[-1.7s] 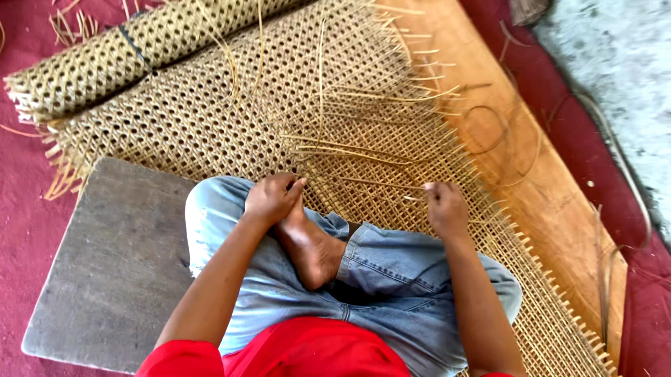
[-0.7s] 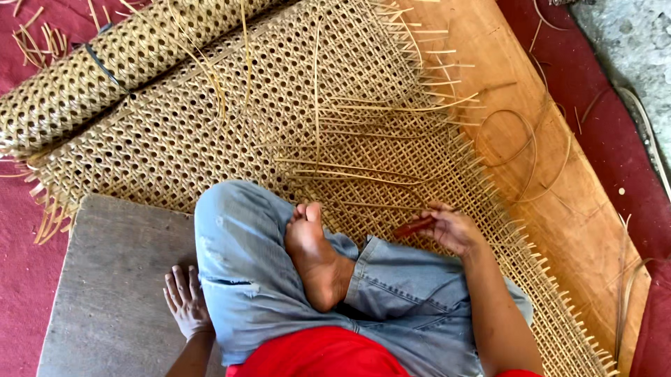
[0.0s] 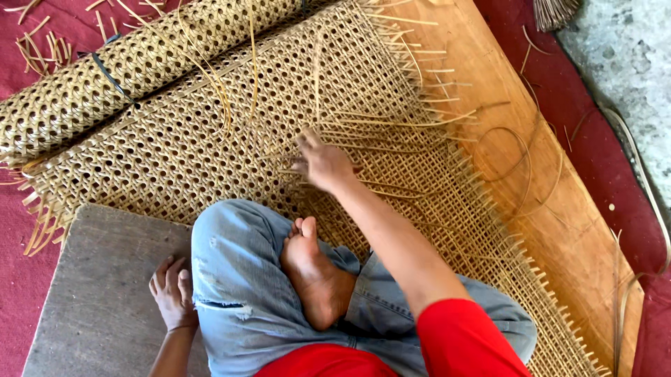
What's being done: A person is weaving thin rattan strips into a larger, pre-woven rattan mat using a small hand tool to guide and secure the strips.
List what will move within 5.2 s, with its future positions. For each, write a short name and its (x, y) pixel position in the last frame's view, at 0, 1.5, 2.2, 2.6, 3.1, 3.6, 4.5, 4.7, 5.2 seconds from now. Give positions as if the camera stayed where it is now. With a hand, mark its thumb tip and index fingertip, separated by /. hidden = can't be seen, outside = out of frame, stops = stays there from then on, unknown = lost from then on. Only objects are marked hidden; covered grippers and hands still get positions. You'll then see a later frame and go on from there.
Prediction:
red-handled weaving tool: (341, 168) (370, 114) (416, 99) (367, 100) (353, 116) (383, 112) (360, 110) (365, 106) (514, 137)
thin rattan strip: (396, 121) (401, 133) (380, 122) (352, 130) (336, 123) (327, 122) (329, 118) (347, 126) (436, 147)
left hand: (182, 274)/(181, 260) (362, 160)/(355, 149) (349, 91)/(346, 101) (347, 119)/(343, 117) (332, 121)/(330, 126) (333, 120)/(330, 125) (335, 119)/(333, 123) (332, 117)/(325, 116) (350, 106)/(354, 99)
right hand: (293, 165)/(290, 143) (367, 114)/(371, 109) (401, 102)/(399, 99) (357, 109)/(358, 110) (347, 121)/(343, 115) (367, 113)/(366, 114) (351, 116)/(360, 108) (354, 108)/(359, 110) (498, 137)/(503, 141)

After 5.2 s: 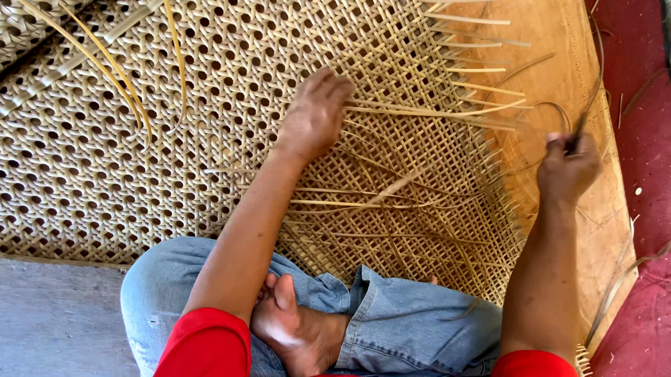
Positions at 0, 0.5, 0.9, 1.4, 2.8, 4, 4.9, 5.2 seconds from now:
red-handled weaving tool: (572, 142) (392, 98) (364, 104) (370, 99) (412, 116) (417, 107) (402, 108) (386, 100)
thin rattan strip: (451, 116) (352, 112) (326, 89) (322, 90) (318, 90) (371, 102) (365, 112) (348, 98)
left hand: (342, 102)/(348, 88) (350, 136)/(328, 148) (330, 122)/(327, 114) (334, 117)/(325, 117) (337, 112)/(329, 117) (327, 103)/(330, 104) (353, 131)/(344, 122) (350, 122)/(342, 123)
right hand: (548, 137)/(554, 146) (388, 99)/(384, 98) (354, 110)/(357, 108) (357, 109)/(358, 119) (375, 108)/(384, 114) (397, 107)/(401, 106) (383, 103)/(381, 106) (372, 114)/(372, 118)

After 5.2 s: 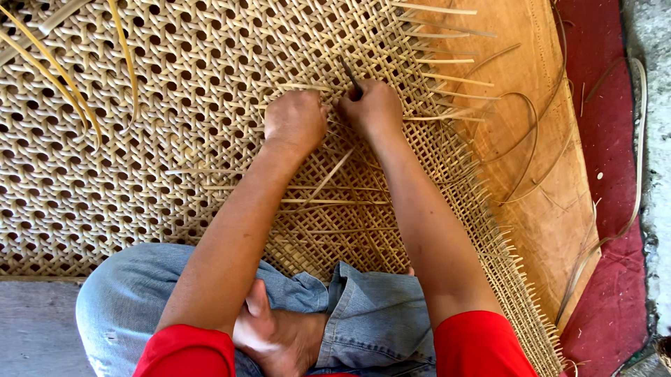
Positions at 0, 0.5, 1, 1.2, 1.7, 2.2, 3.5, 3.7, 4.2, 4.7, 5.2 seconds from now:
red-handled weaving tool: (358, 90) (357, 89) (398, 109) (394, 117) (356, 97) (545, 125) (546, 157) (583, 173) (383, 100) (377, 89) (425, 113)
thin rattan strip: (320, 89) (320, 95) (317, 93) (318, 90) (317, 70) (431, 106) (432, 115) (433, 118) (352, 111) (348, 107) (358, 115)
left hand: (322, 114)/(314, 116) (322, 116)/(317, 118) (323, 116)/(314, 121) (324, 113)/(318, 117) (328, 107)/(324, 103) (337, 105)/(333, 79) (357, 137)/(350, 97) (375, 115)/(378, 89) (347, 131)/(338, 129) (337, 122)/(333, 123) (340, 122)/(335, 124)
right hand: (344, 106)/(345, 110) (339, 105)/(355, 104) (369, 109)/(375, 112) (356, 113)/(369, 117) (350, 95)/(352, 92) (530, 114)/(528, 118) (535, 136)/(533, 142) (566, 143)/(566, 149) (374, 109)/(371, 107) (352, 109)/(370, 111) (388, 109)/(396, 112)

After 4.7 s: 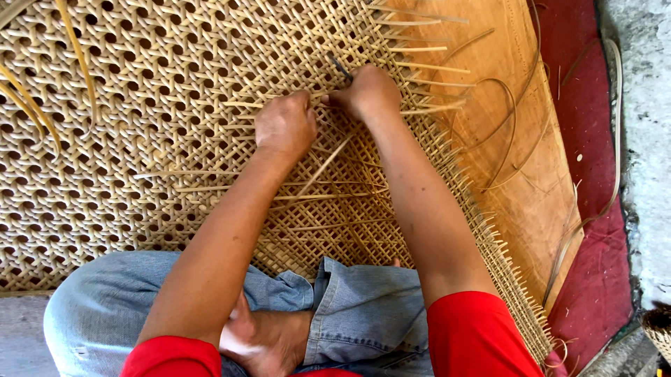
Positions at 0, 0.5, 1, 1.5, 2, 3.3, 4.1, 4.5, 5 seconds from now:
red-handled weaving tool: (350, 80) (400, 102) (392, 108) (392, 100) (522, 119) (409, 98) (390, 101) (517, 123) (389, 94)
thin rattan strip: (323, 99) (335, 107) (333, 101) (356, 95) (434, 99) (339, 111) (369, 98) (443, 101) (357, 112)
left hand: (312, 116)/(308, 117) (316, 116)/(311, 118) (308, 106)/(315, 109) (312, 94)/(324, 107) (405, 113)/(404, 106) (326, 119)/(324, 129) (353, 108)/(353, 99) (389, 110)/(414, 90) (346, 109)/(345, 115)
right hand: (326, 102)/(345, 103) (362, 100)/(371, 103) (351, 97)/(364, 108) (372, 100)/(378, 102) (504, 93)/(510, 101) (384, 108)/(388, 111) (382, 99)/(386, 107) (496, 105)/(501, 106) (376, 105)/(380, 110)

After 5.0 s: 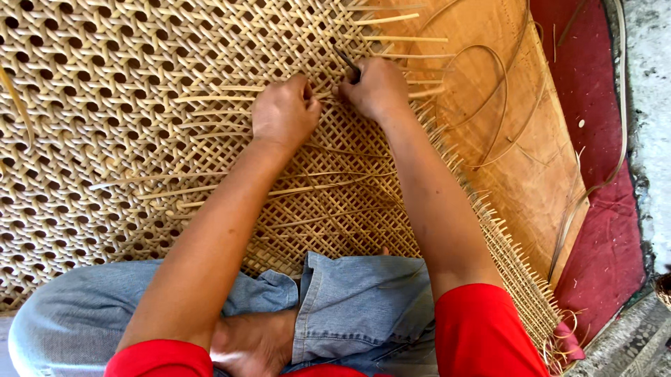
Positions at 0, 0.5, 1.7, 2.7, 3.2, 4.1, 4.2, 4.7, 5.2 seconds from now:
red-handled weaving tool: (355, 72) (391, 94) (398, 75) (364, 85) (490, 98) (384, 79) (385, 79) (423, 91) (383, 81)
thin rattan strip: (325, 95) (338, 96) (335, 97) (347, 98) (418, 84) (353, 98) (352, 98) (361, 103) (366, 91)
left hand: (309, 93)/(310, 101) (315, 103)/(324, 84) (307, 102)/(315, 102) (335, 89)/(335, 79) (353, 86)/(368, 80) (347, 107)/(347, 106) (347, 106)/(346, 111) (329, 112)/(341, 117) (355, 94)/(354, 95)
right hand: (343, 87)/(348, 92) (340, 77)/(365, 80) (366, 84)/(376, 91) (351, 84)/(359, 77) (471, 85)/(476, 79) (347, 96)/(381, 101) (348, 96)/(384, 99) (401, 93)/(403, 101) (366, 86)/(375, 71)

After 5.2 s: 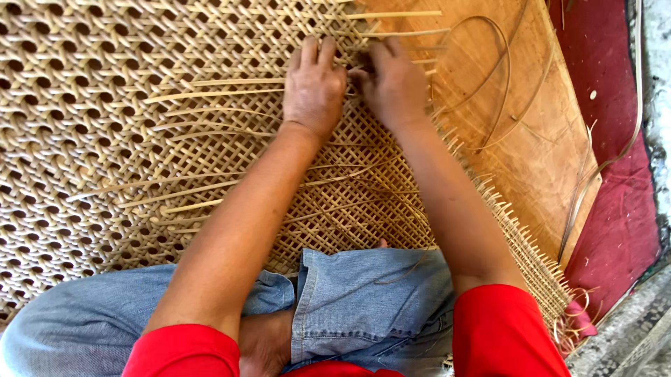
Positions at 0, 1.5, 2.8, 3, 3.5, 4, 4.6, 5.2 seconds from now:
red-handled weaving tool: (367, 63) (378, 105) (426, 79) (432, 88) (406, 75) (440, 63) (451, 95) (444, 99)
thin rattan strip: (349, 75) (358, 94) (366, 108) (375, 70) (379, 72) (405, 62) (393, 90) (393, 94)
left hand: (337, 80)/(336, 81) (350, 88)/(349, 101) (345, 90)/(343, 97) (339, 93)/(351, 96) (348, 76)/(356, 68) (405, 68)/(396, 77) (366, 86)/(366, 95) (375, 90)/(364, 72)
right hand: (348, 70)/(358, 53) (380, 115)/(361, 83) (375, 76)/(389, 81) (390, 71)/(395, 84) (396, 71)/(397, 73) (429, 51)/(434, 52) (405, 74)/(415, 72) (404, 79)/(409, 78)

